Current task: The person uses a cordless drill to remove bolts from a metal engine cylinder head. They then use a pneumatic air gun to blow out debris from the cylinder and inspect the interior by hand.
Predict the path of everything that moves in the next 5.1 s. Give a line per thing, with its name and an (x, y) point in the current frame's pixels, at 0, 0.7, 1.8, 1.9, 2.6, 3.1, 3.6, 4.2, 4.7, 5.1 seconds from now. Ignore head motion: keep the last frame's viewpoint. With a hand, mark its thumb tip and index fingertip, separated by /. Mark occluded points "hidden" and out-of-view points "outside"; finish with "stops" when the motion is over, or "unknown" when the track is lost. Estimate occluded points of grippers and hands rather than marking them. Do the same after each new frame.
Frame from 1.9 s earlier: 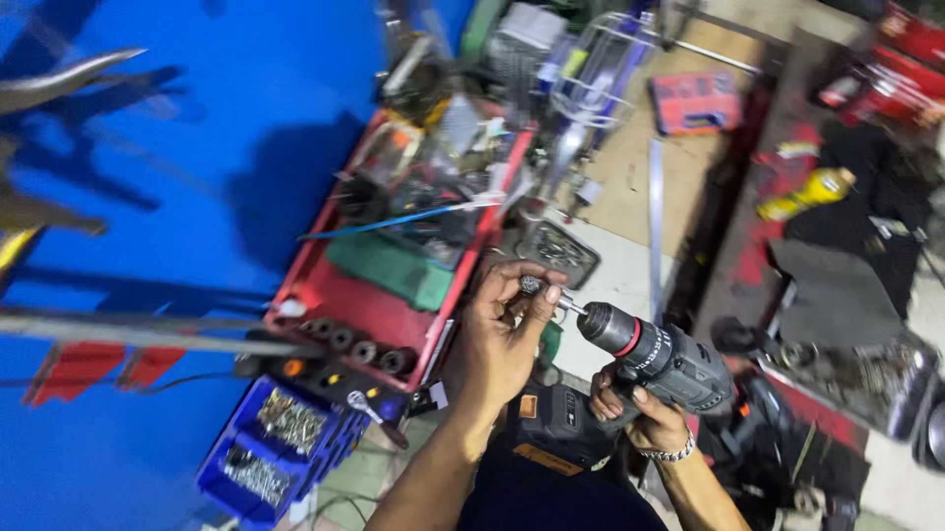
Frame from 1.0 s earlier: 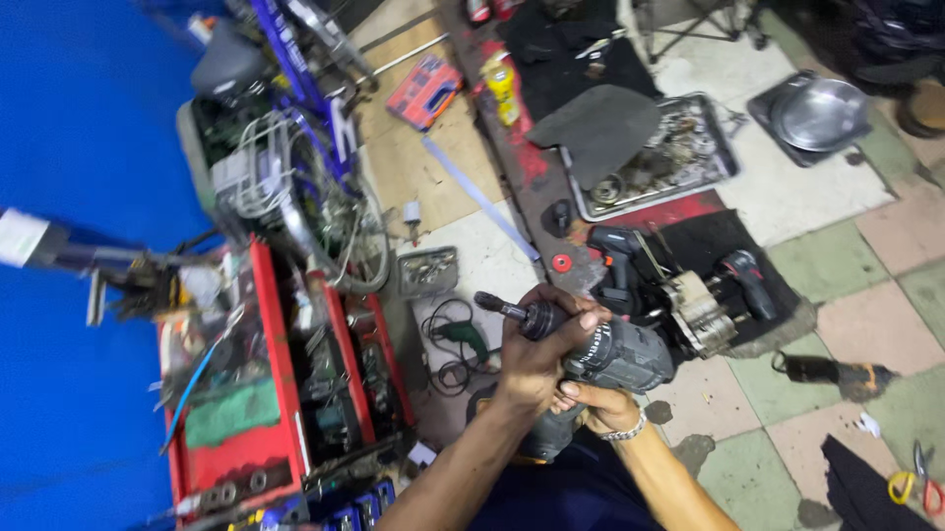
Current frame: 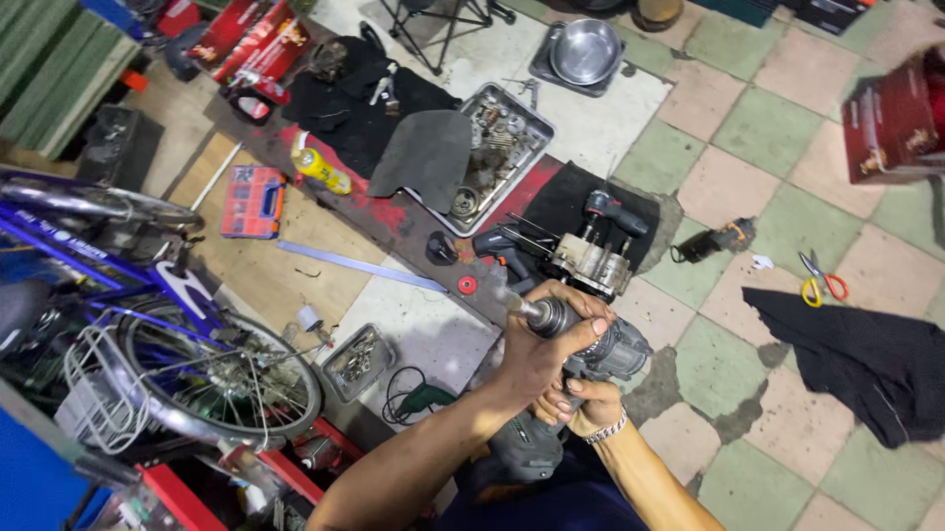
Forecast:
grey cordless drill: (602, 351) (632, 338) outside outside outside outside outside outside outside outside
metal wire brush drill bit: (511, 301) (540, 258) hidden hidden outside outside outside hidden hidden hidden
left hand: (598, 325)/(583, 316) (627, 276)/(609, 273) outside outside outside outside outside outside outside outside
right hand: (580, 383)/(563, 388) (583, 358)/(569, 365) outside outside outside outside outside outside outside outside

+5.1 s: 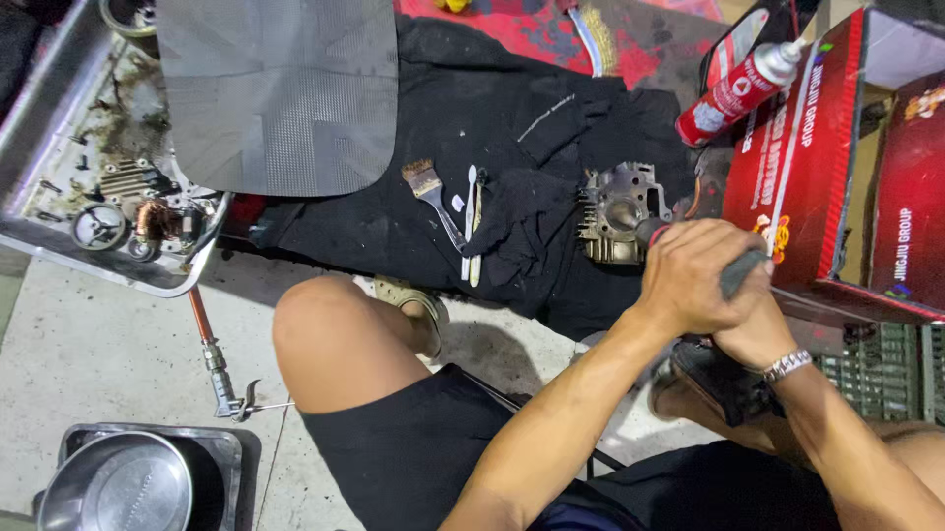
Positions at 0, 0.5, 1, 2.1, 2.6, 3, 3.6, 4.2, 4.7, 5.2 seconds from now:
grey cordless drill: (731, 277) (722, 289) (723, 290) (719, 291) (717, 296) (714, 292) (721, 288) (744, 295) (734, 302) (707, 313)
left hand: (763, 265)/(753, 251) (766, 273)/(762, 245) (769, 275)/(767, 249) (761, 285)/(762, 253) (760, 295)/(762, 260) (753, 293)/(758, 255) (765, 276)/(764, 242) (789, 277)/(772, 251) (780, 279)/(766, 261) (740, 300)/(738, 272)
right hand: (699, 307)/(699, 274) (685, 323)/(709, 269) (676, 320)/(698, 282) (674, 325)/(699, 288) (672, 324)/(689, 299) (672, 319)/(697, 287) (679, 319)/(699, 272) (725, 318)/(716, 289) (701, 338)/(703, 308) (703, 337)/(706, 325)

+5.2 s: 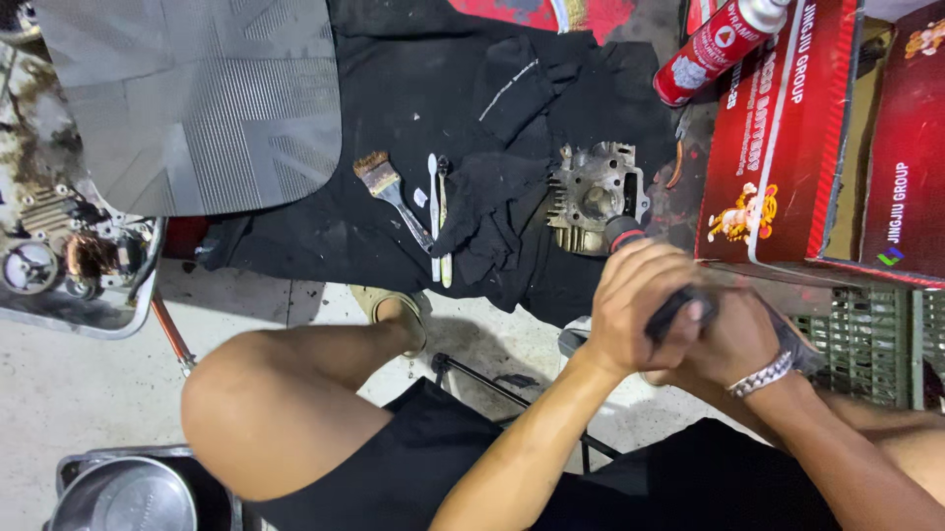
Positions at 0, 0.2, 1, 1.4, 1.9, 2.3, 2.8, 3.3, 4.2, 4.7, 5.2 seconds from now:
grey cordless drill: (673, 307) (639, 301) (611, 312) (607, 313) (603, 318) (608, 313) (604, 316) (636, 302) (705, 297) (692, 295) (650, 313)
metal wire brush drill bit: hidden hidden (602, 211) (601, 205) (607, 212) (605, 205) (607, 212) (605, 201) (635, 202) (612, 206) (566, 224)
finned metal engine cylinder head: (595, 198) (595, 198) (595, 198) (595, 198) (595, 198) (595, 198) (595, 198) (595, 198) (573, 201) (569, 223) (608, 209)
left hand: (697, 304)/(694, 273) (665, 323)/(649, 275) (639, 327)/(596, 264) (636, 323)/(596, 260) (626, 323)/(593, 264) (633, 322)/(597, 260) (631, 325)/(597, 263) (633, 322)/(592, 259) (613, 248)/(511, 220) (508, 221)/(592, 170) (693, 354)/(683, 278)
right hand: (676, 324)/(680, 310) (651, 327)/(663, 284) (629, 353)/(642, 316) (618, 343)/(632, 311) (613, 342)/(631, 323) (609, 338)/(634, 311) (612, 352)/(632, 321) (624, 338)/(634, 309) (649, 322)/(657, 305) (641, 324)/(646, 306) (601, 342)/(610, 315)

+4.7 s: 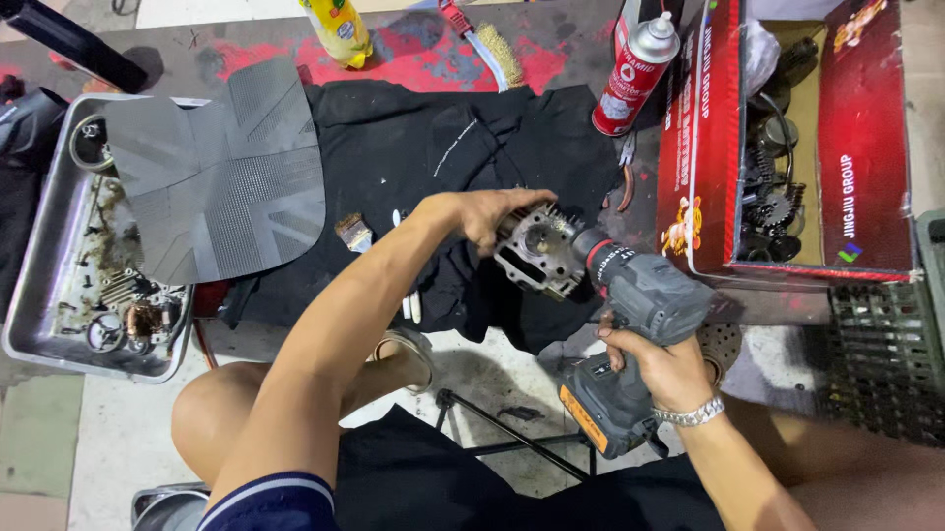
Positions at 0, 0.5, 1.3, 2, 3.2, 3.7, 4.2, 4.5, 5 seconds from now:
grey cordless drill: (650, 299) (618, 322) (598, 328) (587, 330) (591, 336) (649, 301) (682, 258) (686, 255) (668, 213)
metal wire brush drill bit: (563, 229) (545, 248) (556, 238) (556, 238) (558, 243) (554, 239) (567, 232) (568, 237) (568, 243)
left hand: (485, 254)/(557, 197) (639, 355)/(618, 286) (625, 353)/(606, 295) (613, 356)/(593, 299) (618, 357)/(600, 301) (680, 303)/(636, 248) (554, 267)/(501, 236) (578, 285)/(496, 236) (589, 306)/(501, 237)
right hand: (607, 333)/(609, 316) (592, 355)/(597, 328) (585, 350)/(599, 319) (582, 350)/(596, 321) (586, 352)/(599, 325) (617, 333)/(611, 298) (661, 309)/(658, 299) (665, 306)/(662, 301) (669, 282)/(677, 278)

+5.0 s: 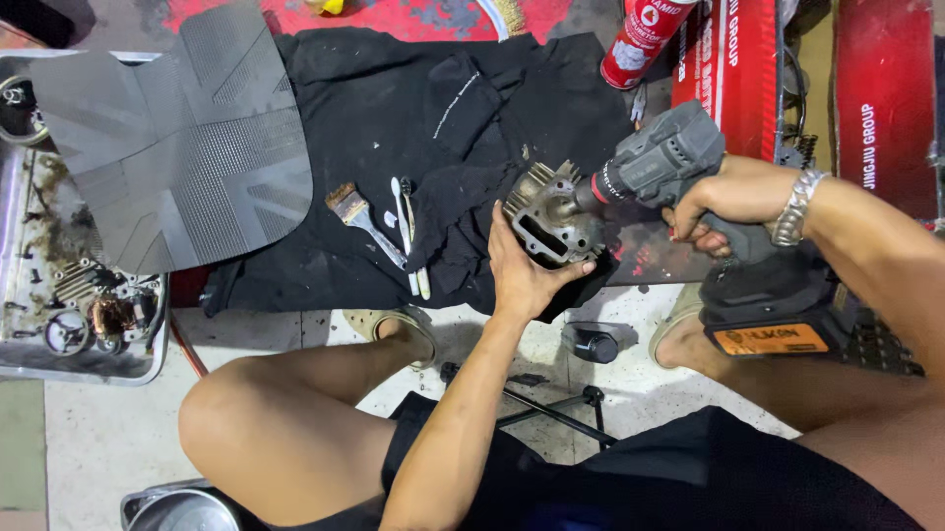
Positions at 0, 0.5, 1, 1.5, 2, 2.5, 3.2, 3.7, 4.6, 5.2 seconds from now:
grey cordless drill: (672, 162) (678, 163) (703, 213) (718, 298) (677, 309) (676, 306) (690, 298) (693, 311) (674, 327) (645, 333)
metal wire brush drill bit: (565, 204) hidden hidden hidden (592, 223) (589, 218) (592, 222) (615, 228) (582, 235) (565, 242)
finned metal engine cylinder head: (554, 215) (567, 221) (580, 229) (583, 217) (580, 209) (579, 205) (577, 208) (578, 208) (556, 217) (543, 216)
left hand: (590, 270)/(492, 204) (601, 279)/(515, 208) (592, 285)/(539, 207) (594, 276)/(525, 196) (600, 268)/(519, 188) (600, 267)/(524, 186) (597, 267)/(521, 187) (592, 263)/(518, 189) (531, 257)/(515, 169) (502, 232)/(509, 190)
right hand: (675, 237)/(684, 231) (694, 230)/(714, 234) (713, 280)/(724, 279) (704, 334)/(696, 295) (654, 341)/(655, 313) (646, 338)/(643, 322) (657, 336)/(663, 329) (664, 346)/(667, 340) (642, 350)/(642, 331) (607, 354)/(610, 348)

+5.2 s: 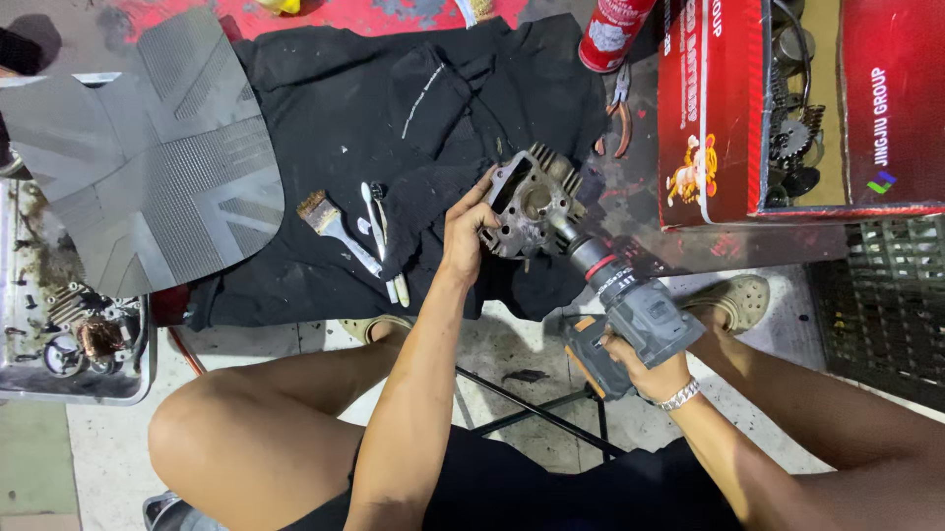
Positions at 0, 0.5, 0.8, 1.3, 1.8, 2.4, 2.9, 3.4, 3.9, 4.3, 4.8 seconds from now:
grey cordless drill: (645, 320) (618, 322) (610, 332) (631, 314) (649, 320) (650, 285) (641, 290) (641, 283) (634, 285) (640, 294) (629, 283)
metal wire brush drill bit: (560, 226) (548, 224) (547, 229) (566, 216) (589, 221) (553, 211) (542, 211) (541, 208) (540, 204) (544, 217) (535, 206)
right hand: (605, 342)/(608, 336) (585, 343)/(589, 330) (581, 349)/(581, 332) (599, 335)/(600, 321) (610, 343)/(606, 336) (610, 322)/(612, 314) (608, 328)/(607, 322) (608, 324)/(607, 315) (603, 330)/(601, 319) stops

